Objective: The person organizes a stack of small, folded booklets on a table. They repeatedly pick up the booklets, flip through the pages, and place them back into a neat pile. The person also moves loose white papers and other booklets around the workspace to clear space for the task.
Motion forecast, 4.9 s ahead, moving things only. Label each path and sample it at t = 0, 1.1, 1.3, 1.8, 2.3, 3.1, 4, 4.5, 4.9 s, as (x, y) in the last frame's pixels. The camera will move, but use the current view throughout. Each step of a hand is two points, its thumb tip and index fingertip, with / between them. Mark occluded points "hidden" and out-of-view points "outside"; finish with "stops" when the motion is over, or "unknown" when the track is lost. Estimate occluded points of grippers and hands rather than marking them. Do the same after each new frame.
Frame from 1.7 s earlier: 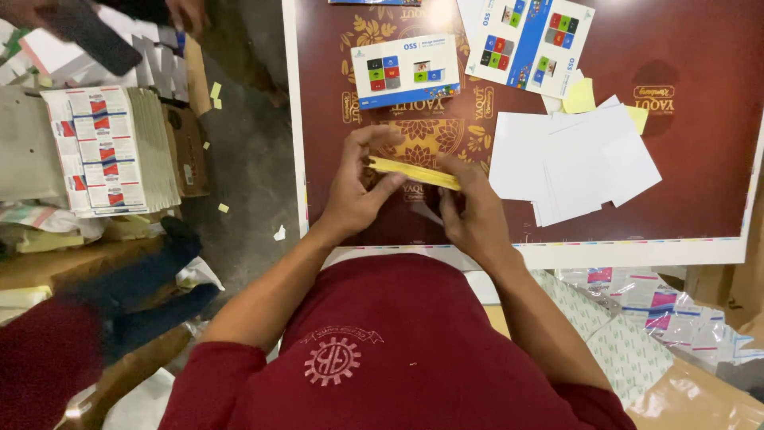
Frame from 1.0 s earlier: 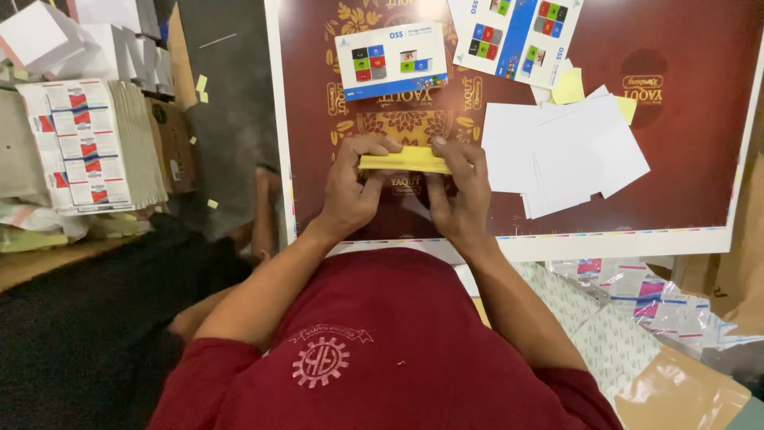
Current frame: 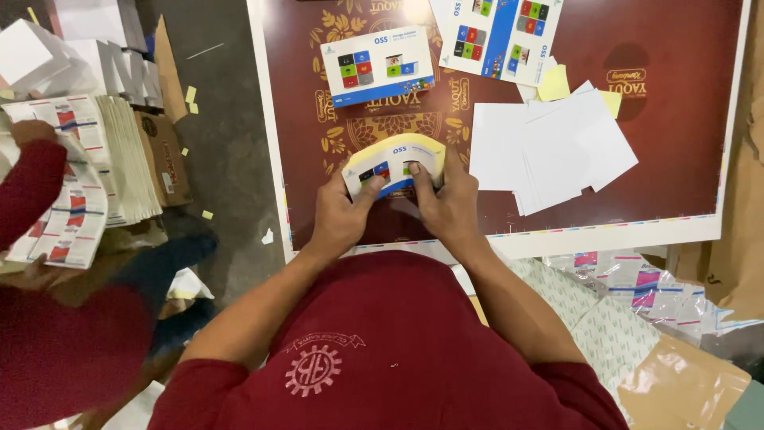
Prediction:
stack of yellow-backed OSS printed cards: (393, 164) (402, 157) (394, 152) (389, 158) (387, 167) (389, 171) (391, 181) stops
left hand: (379, 178)/(376, 160) (351, 179)/(375, 162) (369, 161)/(376, 158) (362, 163)/(371, 151) (363, 155)/(374, 139) (363, 156)/(375, 139) (365, 156)/(394, 148) (364, 156)/(392, 148) (360, 154)/(389, 144)
right hand: (413, 164)/(421, 150) (440, 162)/(434, 152) (431, 163)/(433, 152) (431, 168)/(428, 156) (466, 204)/(450, 141) (454, 204)/(445, 151) (424, 214)/(428, 160) (425, 214)/(427, 162) (429, 208)/(429, 158)

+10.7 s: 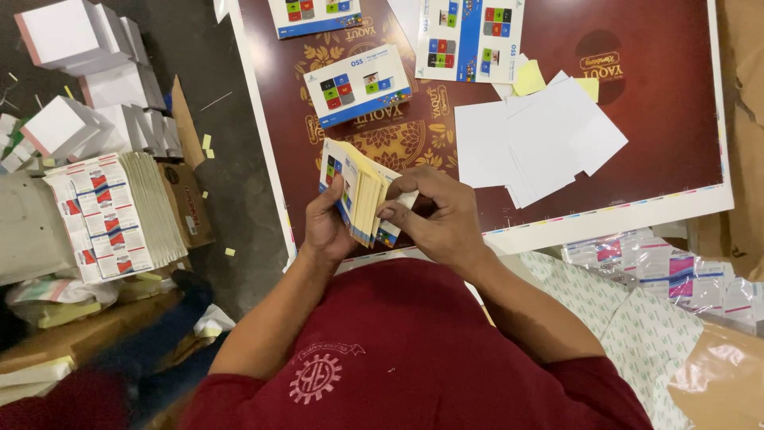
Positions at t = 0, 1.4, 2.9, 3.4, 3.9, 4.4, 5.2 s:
left hand: (334, 177)/(366, 166) (332, 175)/(351, 161) (337, 176)/(365, 166) (337, 178)/(365, 169) (337, 178)/(370, 169) (337, 179)/(368, 172) (326, 175)/(346, 160)
right hand: (380, 209)/(387, 196) (393, 207)/(393, 193) (382, 207)/(387, 206) (380, 206)/(387, 206) (380, 208)/(387, 209) (374, 212)/(379, 208) (403, 186)/(395, 180)

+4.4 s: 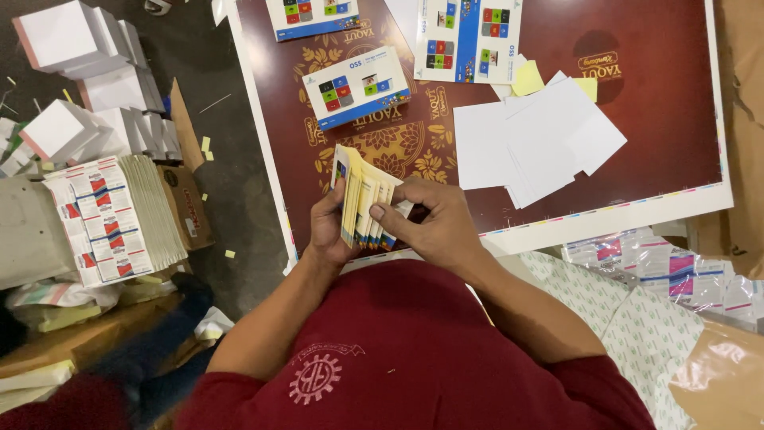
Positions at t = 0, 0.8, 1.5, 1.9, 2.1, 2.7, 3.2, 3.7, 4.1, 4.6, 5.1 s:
stack of yellow-backed OSS printed cards: (366, 197) (356, 184) (364, 189) (365, 192) (365, 192) (365, 193) (365, 195) (365, 201) (361, 207) (354, 202) (367, 183)
left hand: (338, 180)/(368, 173) (326, 176)/(346, 161) (339, 177)/(364, 167) (338, 178)/(364, 168) (337, 178)/(366, 166) (336, 178)/(368, 169) (336, 180)/(367, 169) (339, 185)/(373, 180) (337, 191)/(370, 181) (332, 188)/(373, 179) (336, 172)/(365, 161)
right hand: (374, 213)/(380, 209) (403, 186)/(395, 180) (390, 205)/(398, 193) (386, 205)/(393, 198) (384, 205)/(392, 199) (381, 205)/(391, 204) (380, 206)/(389, 207) (372, 224)/(390, 217) (364, 235)/(378, 220) (363, 229)/(383, 214) (395, 194)/(402, 193)

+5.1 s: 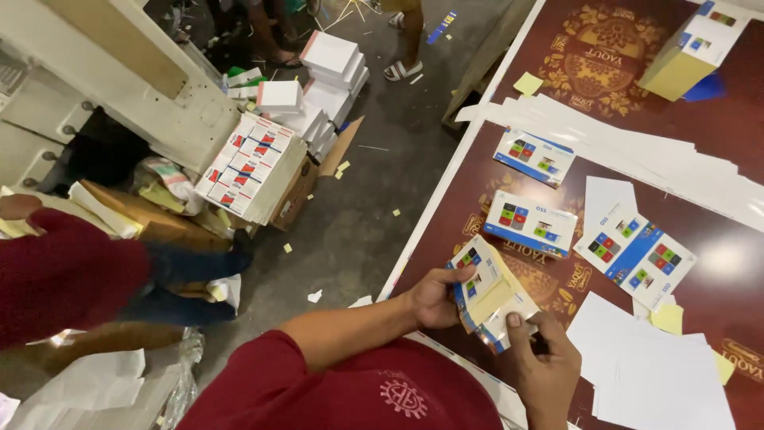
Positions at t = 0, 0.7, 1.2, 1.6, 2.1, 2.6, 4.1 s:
stack of yellow-backed OSS printed cards: (491, 293) (495, 283) (501, 280) (506, 290) (503, 291) (501, 291) (500, 300)
left hand: (471, 267)/(496, 275) (468, 261)/(495, 267) (484, 260)/(494, 255) (490, 268)/(502, 268) (483, 267)/(498, 269) (482, 267)/(500, 271) (474, 270)/(501, 280)
right hand: (514, 319)/(517, 322) (530, 311)/(521, 300) (581, 324)/(538, 307) (545, 329)/(541, 319) (536, 322)/(533, 319) (534, 320)/(529, 319) (521, 318)/(532, 331)

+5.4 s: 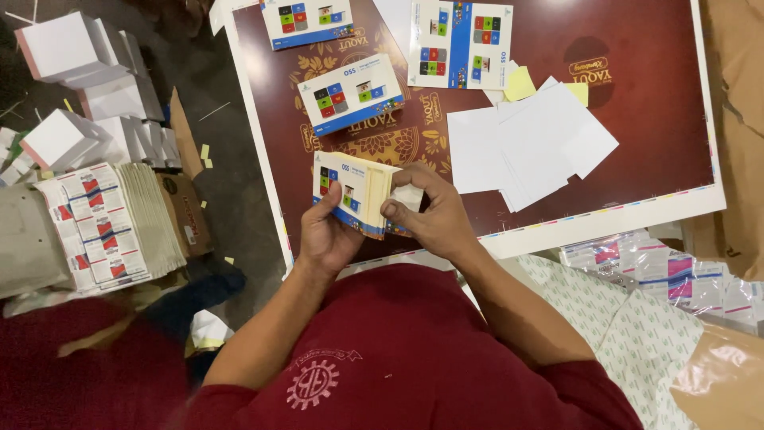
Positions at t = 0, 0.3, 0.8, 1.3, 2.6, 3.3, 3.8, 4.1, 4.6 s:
stack of yellow-backed OSS printed cards: (362, 193) (361, 194) (362, 195) (363, 196) (362, 198) (347, 208) (335, 209) (333, 207) (356, 179)
left hand: (332, 183)/(356, 170) (331, 182)/(356, 169) (332, 183)/(360, 171) (333, 185)/(361, 172) (335, 185)/(364, 174) (324, 191)/(355, 180) (310, 201)/(333, 188) (310, 202)/(328, 198) (329, 173)/(342, 157)
right hand: (381, 209)/(385, 189) (380, 208)/(384, 190) (380, 205)/(384, 192) (377, 205)/(382, 193) (373, 207)/(383, 194) (361, 246)/(372, 212) (351, 260)/(358, 223) (356, 253)/(358, 223) (410, 186)/(396, 182)

